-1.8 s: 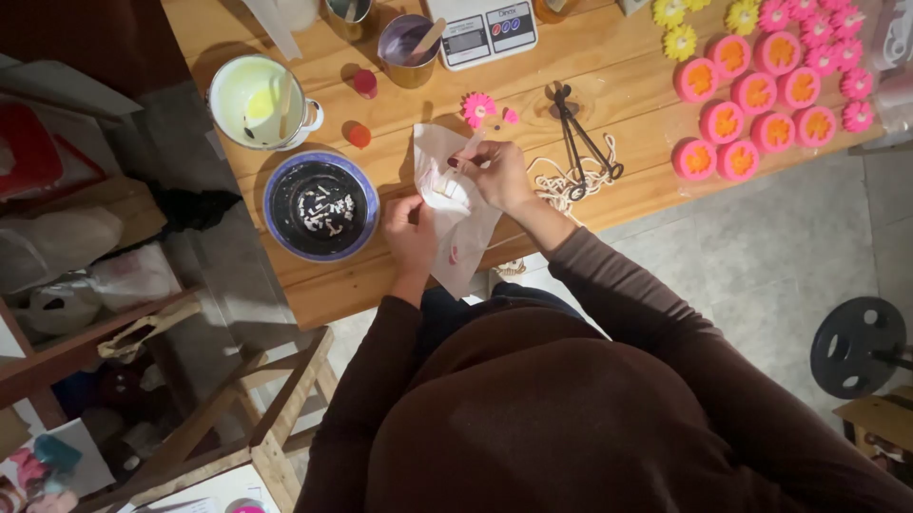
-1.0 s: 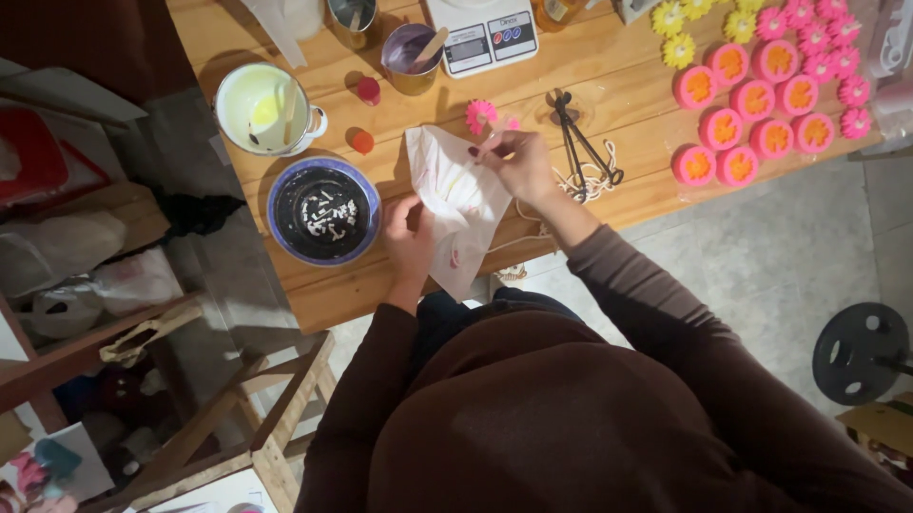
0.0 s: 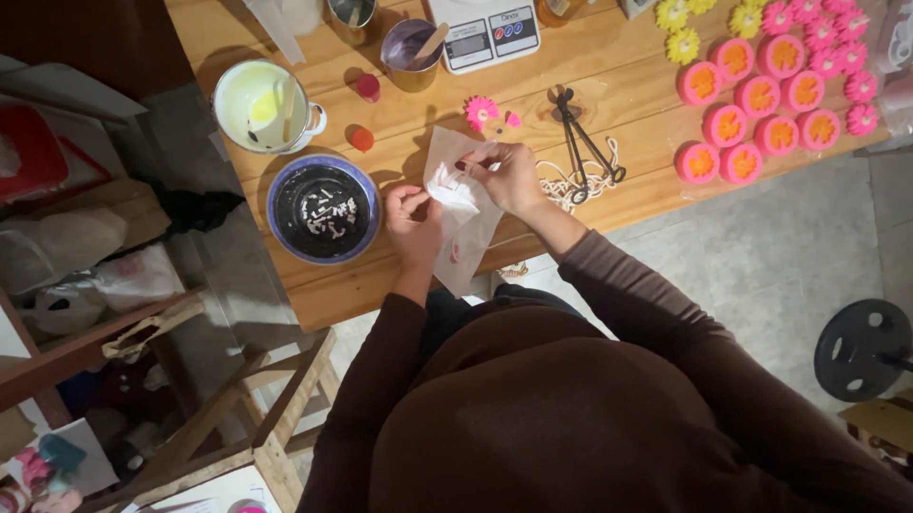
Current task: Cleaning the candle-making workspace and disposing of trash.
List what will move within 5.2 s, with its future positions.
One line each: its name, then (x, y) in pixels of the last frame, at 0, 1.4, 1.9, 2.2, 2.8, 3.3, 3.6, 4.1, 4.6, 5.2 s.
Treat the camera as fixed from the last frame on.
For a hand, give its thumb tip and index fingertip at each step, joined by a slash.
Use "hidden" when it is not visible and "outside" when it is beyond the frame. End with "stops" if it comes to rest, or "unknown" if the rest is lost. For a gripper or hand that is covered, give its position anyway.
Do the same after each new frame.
thin craft tool: (475, 155) (518, 124) hidden hidden hidden hidden hidden hidden hidden hidden
bundle of white wick string: (573, 185) (573, 185) (573, 185) (573, 185) (573, 185) (593, 197) (578, 197) (580, 186) (662, 172) (669, 172)
left hand: (439, 197)/(418, 190) (434, 203)/(424, 196) (431, 205)/(421, 195) (427, 205)/(416, 190) (422, 210)/(414, 198) (421, 210)/(414, 198) (422, 211)/(413, 198) (422, 214)/(412, 200) (423, 214)/(415, 202) (436, 231)/(425, 207)
right hand: (465, 165)/(465, 164) (516, 121)/(522, 123) outside outside (509, 239)/(512, 223) (596, 189)/(595, 184) (562, 216)/(570, 171) (554, 206)/(554, 192) (612, 169)/(616, 154) (613, 167)/(616, 153)

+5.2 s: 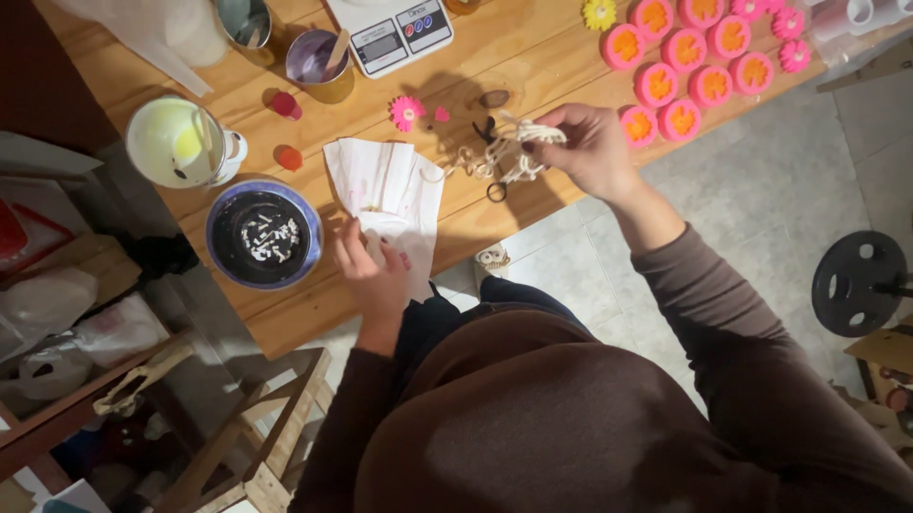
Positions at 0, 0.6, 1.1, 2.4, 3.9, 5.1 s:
white paper towel: (388, 202) (388, 202) (388, 202) (388, 202) (388, 202) (373, 231)
bundle of white wick string: (519, 148) (517, 179) (487, 235) (520, 171) hidden hidden
black wick trimmer scissors: (494, 160) (505, 161) (514, 161) (517, 154) (511, 165) (511, 165)
left hand: (376, 239)/(356, 217) (493, 217)/(499, 212) (485, 207)/(510, 208) (527, 183)/(511, 169) (411, 259)/(388, 243) (393, 293)/(373, 257)
right hand: (534, 146)/(535, 132) (538, 193)/(536, 177) (500, 261)/(492, 247) (534, 162)/(534, 141) unknown

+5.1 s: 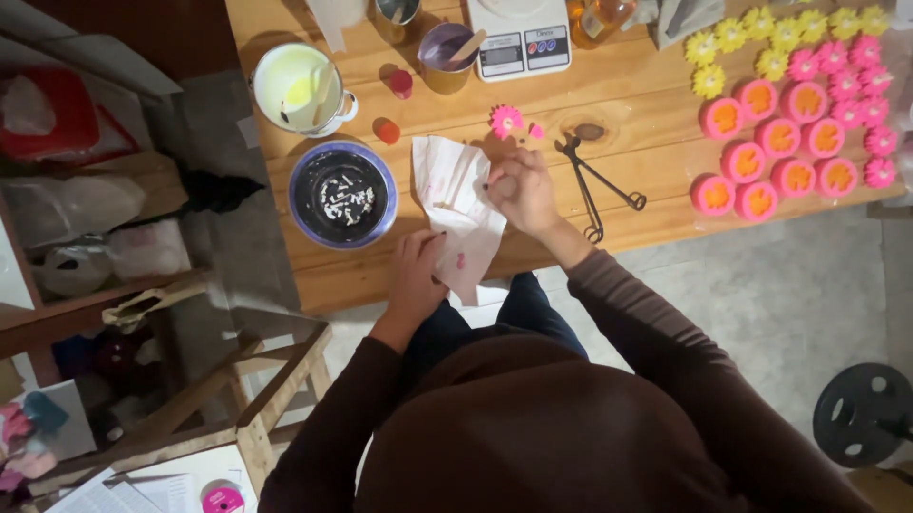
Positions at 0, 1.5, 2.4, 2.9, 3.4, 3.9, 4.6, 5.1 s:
white paper towel: (458, 208) (430, 250) (461, 240) (477, 240) stops
black wick trimmer scissors: (593, 185) (592, 174) (715, 47) outside outside stops
left hand: (450, 275)/(444, 235) (424, 242)/(423, 223) (454, 235)/(449, 218) (465, 236)/(462, 222) (463, 237)/(460, 222) (463, 240)/(461, 226) (464, 236)/(463, 223) (463, 232)/(463, 217)
right hand: (492, 189)/(495, 181) (596, 209)/(599, 195) (715, 77)/(719, 83) outside (660, 25)/(661, 26) (637, 143)/(645, 123) (624, 141)/(638, 130) (653, 134)/(656, 134)

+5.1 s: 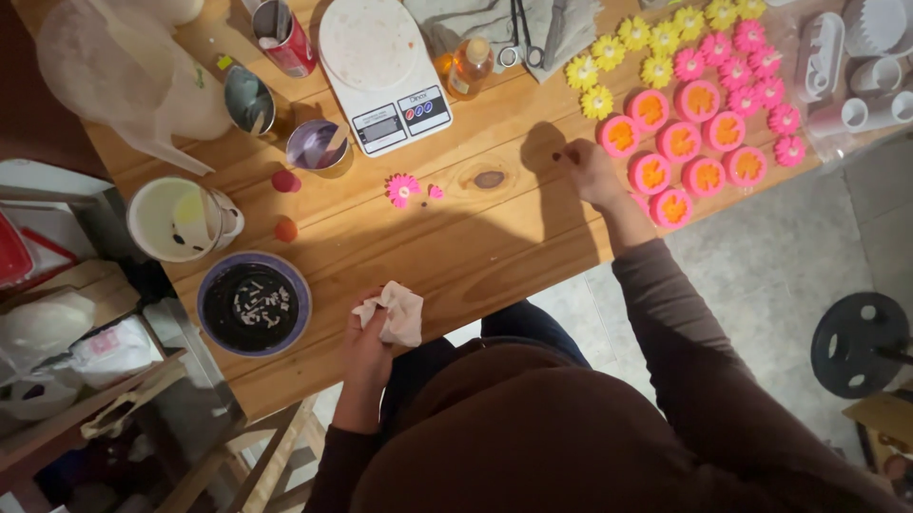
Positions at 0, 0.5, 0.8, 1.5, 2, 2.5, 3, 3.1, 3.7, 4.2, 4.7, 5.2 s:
white paper towel: (395, 312) (398, 311) (396, 313) (395, 312) (394, 310) (397, 310) (436, 288) (442, 290) (466, 263) (514, 157) (519, 151) (511, 174)
left hand: (383, 307)/(380, 291) (387, 305)/(386, 287) (383, 306)/(382, 292) (383, 304)/(383, 288) (383, 304)/(381, 288) (386, 304)/(385, 287) (427, 272)/(439, 265) (434, 273)/(444, 264) (457, 245)/(473, 236) (506, 154)/(516, 145) (512, 159)/(511, 151) (505, 185)/(508, 179)
right hand: (558, 160)/(561, 157) (542, 179)/(544, 172) (541, 172)/(552, 168) (545, 173)/(553, 172) (543, 179)/(552, 176) (547, 177)/(549, 176) (549, 185)/(553, 179) (543, 182)/(547, 176) (539, 182)/(543, 181) (537, 178)/(542, 174) (538, 177)/(541, 176) (542, 175)/(545, 169)

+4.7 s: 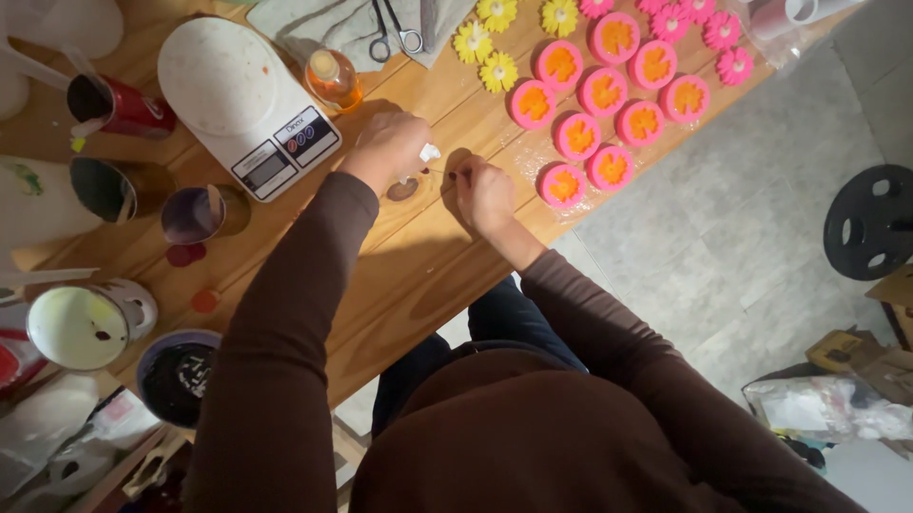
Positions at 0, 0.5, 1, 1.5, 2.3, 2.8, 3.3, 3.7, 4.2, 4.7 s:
white paper towel: (428, 152) (425, 181) (422, 192) (416, 201) (400, 179) (387, 203) (384, 217) (417, 262) (496, 189) (473, 242)
left hand: (422, 164)/(420, 154) (421, 194)/(423, 186) (434, 200)/(426, 192) (421, 206)/(424, 200) (403, 177)/(406, 172) (410, 177)/(401, 177) (352, 217)/(358, 197) (398, 267)/(405, 242) (374, 350)/(355, 316) (356, 372)/(345, 341)
right hand: (458, 174)/(462, 171) (457, 173)/(460, 166) (442, 174)/(447, 166) (439, 179)/(443, 172) (446, 177)/(453, 169) (495, 99)/(495, 94) unknown

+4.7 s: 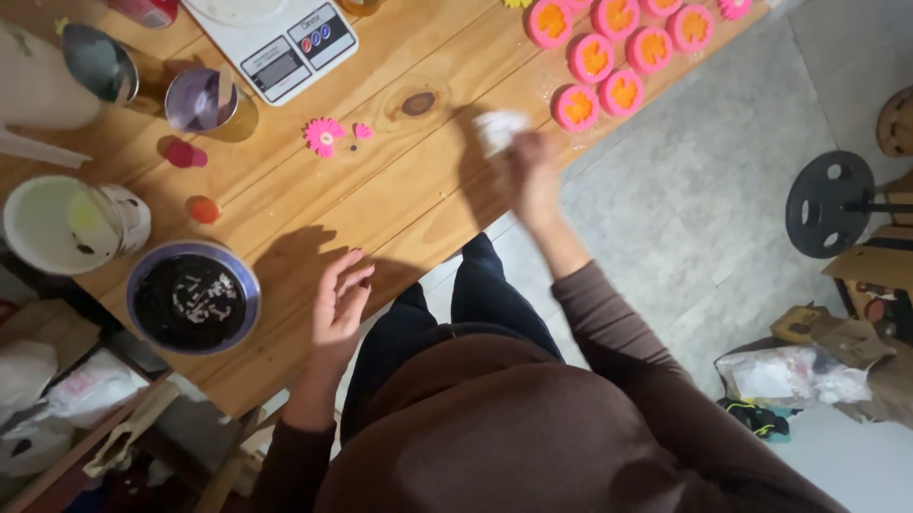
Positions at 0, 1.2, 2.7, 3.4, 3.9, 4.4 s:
white paper towel: (498, 133) (482, 132) (477, 156) stops
pink wax flower: (324, 137) (324, 137) (327, 375) hidden hidden (306, 500)
left hand: (366, 289)/(354, 256) (344, 246)/(334, 225) (287, 385)/(301, 358) unknown
right hand: (497, 165)/(502, 143) (491, 159)/(486, 134) (325, 420)/(307, 420) outside outside outside/(7, 381)

